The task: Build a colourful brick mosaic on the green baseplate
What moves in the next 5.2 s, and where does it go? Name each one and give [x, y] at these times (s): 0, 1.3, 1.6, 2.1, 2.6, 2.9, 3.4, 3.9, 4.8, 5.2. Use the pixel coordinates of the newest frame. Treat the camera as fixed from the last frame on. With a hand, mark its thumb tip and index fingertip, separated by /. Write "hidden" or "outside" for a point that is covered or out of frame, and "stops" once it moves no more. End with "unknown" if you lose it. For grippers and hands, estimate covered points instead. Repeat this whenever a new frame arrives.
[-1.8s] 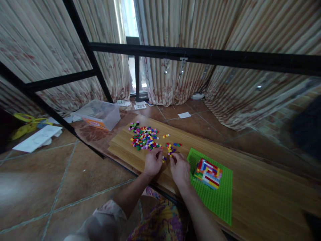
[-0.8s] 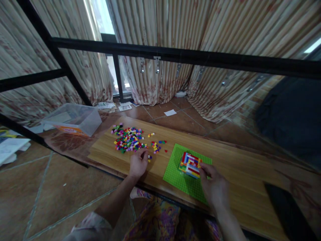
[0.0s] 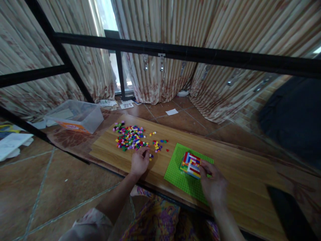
small purple brick: hidden [152, 157] [152, 156] [163, 167] [204, 171] [201, 166] [201, 166] [199, 166] hidden hidden
right hand: [201, 166]/[199, 163] [164, 167]/[160, 164] [155, 158]/[150, 156] [163, 166]/[160, 166] [205, 173]/[203, 171] [203, 169]/[201, 167] [201, 168]/[201, 167] [200, 167]/[200, 166] [166, 163]/[161, 162] [154, 157]/[147, 157]

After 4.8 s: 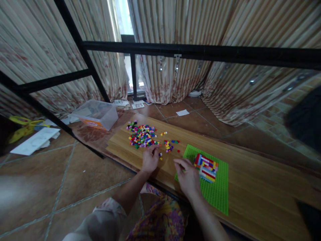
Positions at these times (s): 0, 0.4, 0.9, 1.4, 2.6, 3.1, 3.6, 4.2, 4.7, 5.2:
green baseplate with brick mosaic: [204, 176] [204, 176] [204, 176] [204, 176] [204, 176] [201, 172] [200, 170] [197, 170] [194, 172] [194, 171]
small white brick: [161, 155] [166, 159] [173, 165] [219, 173] [216, 167] hidden hidden hidden hidden hidden
left hand: [157, 148]/[160, 147] [155, 149]/[160, 146] [156, 149]/[159, 146] [157, 149]/[159, 146] [157, 149]/[161, 147] [157, 150]/[161, 147] [157, 150]/[161, 148] [158, 150]/[161, 148] [158, 150]/[161, 148] [157, 157]/[160, 151]
right hand: [177, 163]/[172, 161] [165, 156]/[158, 156] [174, 166]/[171, 166] [221, 174]/[218, 174] [217, 166]/[214, 166] [214, 164]/[211, 166] [211, 162]/[212, 155] [208, 162]/[204, 156] [206, 162]/[202, 156] [240, 180]/[233, 174]

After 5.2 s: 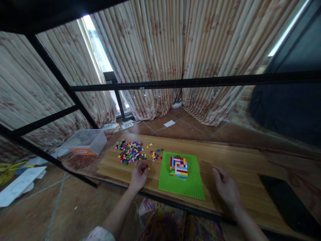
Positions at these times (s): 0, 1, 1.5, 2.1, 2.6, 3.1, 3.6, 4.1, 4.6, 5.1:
green baseplate with brick mosaic: [180, 174] [180, 174] [193, 172] [194, 171] [183, 171] stops
small yellow brick: [149, 169] hidden hidden [188, 159] [190, 160] [188, 161] [187, 161] hidden hidden hidden
left hand: [146, 169]/[148, 163] [150, 168]/[153, 167] [168, 164]/[171, 164] [188, 163]/[192, 167] [190, 163]/[194, 165] [188, 163]/[191, 163] [187, 164]/[187, 160] [187, 167]/[184, 160] [150, 159]/[154, 156] [153, 157]/[155, 158]
right hand: [213, 170]/[210, 168] [210, 180]/[207, 173] [208, 180]/[207, 174] [208, 179]/[207, 173] [208, 179]/[206, 172] [209, 179]/[207, 173] [209, 179]/[207, 173] [209, 180]/[207, 173] [197, 181]/[196, 173] [197, 181]/[197, 173]

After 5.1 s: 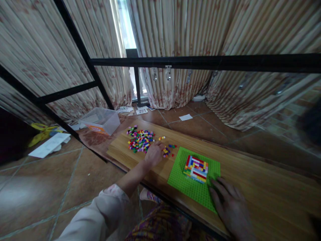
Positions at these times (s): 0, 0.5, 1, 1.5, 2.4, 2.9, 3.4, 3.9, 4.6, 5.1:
small yellow brick: hidden hidden [194, 191] [195, 215] [195, 166] [195, 165] [196, 164] [195, 164] hidden hidden
small orange brick: hidden hidden [190, 190] [182, 206] hidden hidden hidden hidden hidden hidden
left hand: [163, 151]/[165, 152] [161, 151]/[163, 153] [191, 195]/[192, 199] [182, 208]/[182, 209] [161, 157]/[163, 159] [161, 158]/[163, 158] [161, 158]/[163, 160] [160, 158]/[163, 160] [161, 150]/[165, 150] [164, 147]/[167, 147]
right hand: [211, 192]/[211, 182] [212, 191]/[212, 182] [192, 195]/[189, 189] [193, 214]/[190, 212] [199, 170]/[197, 168] [197, 168]/[198, 167] [196, 166]/[197, 166] [195, 164]/[196, 165] [215, 191]/[214, 187] [212, 191]/[211, 187]

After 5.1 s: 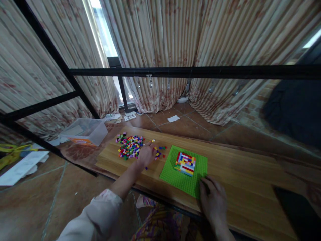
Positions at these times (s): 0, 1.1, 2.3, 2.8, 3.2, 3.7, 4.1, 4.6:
small yellow brick: [155, 149] [185, 163] [186, 162] hidden hidden hidden hidden hidden
left hand: [155, 150]/[157, 150] [177, 168]/[178, 159] [178, 171]/[178, 161] [174, 180]/[174, 167] [156, 157]/[158, 155] [160, 157]/[162, 154] [162, 154]/[162, 153] [158, 154]/[161, 153]
right hand: [201, 183]/[201, 180] [187, 163]/[186, 165] [190, 172]/[186, 164] [201, 184]/[201, 177] [204, 193]/[204, 186] stops

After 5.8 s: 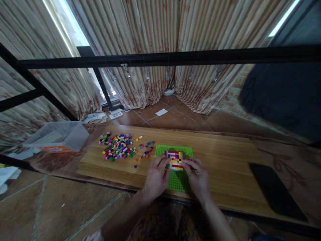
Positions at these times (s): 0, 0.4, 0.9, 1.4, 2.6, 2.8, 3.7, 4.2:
small blue brick: [149, 143] [149, 143] [149, 143] [149, 143] [175, 169] [182, 173] [182, 163] [183, 163]
left hand: [168, 169]/[172, 160] [173, 172]/[180, 162] [174, 170]/[179, 162] [153, 163]/[157, 153] [173, 171]/[179, 168] [181, 176]/[185, 173] [180, 179]/[181, 165] [182, 181]/[182, 165]
right hand: [183, 164]/[181, 162] [181, 162]/[181, 161] [180, 161]/[181, 160] [191, 165]/[191, 163] [187, 171]/[185, 167] [184, 181]/[180, 174] [182, 165]/[183, 162] [182, 166]/[183, 162]

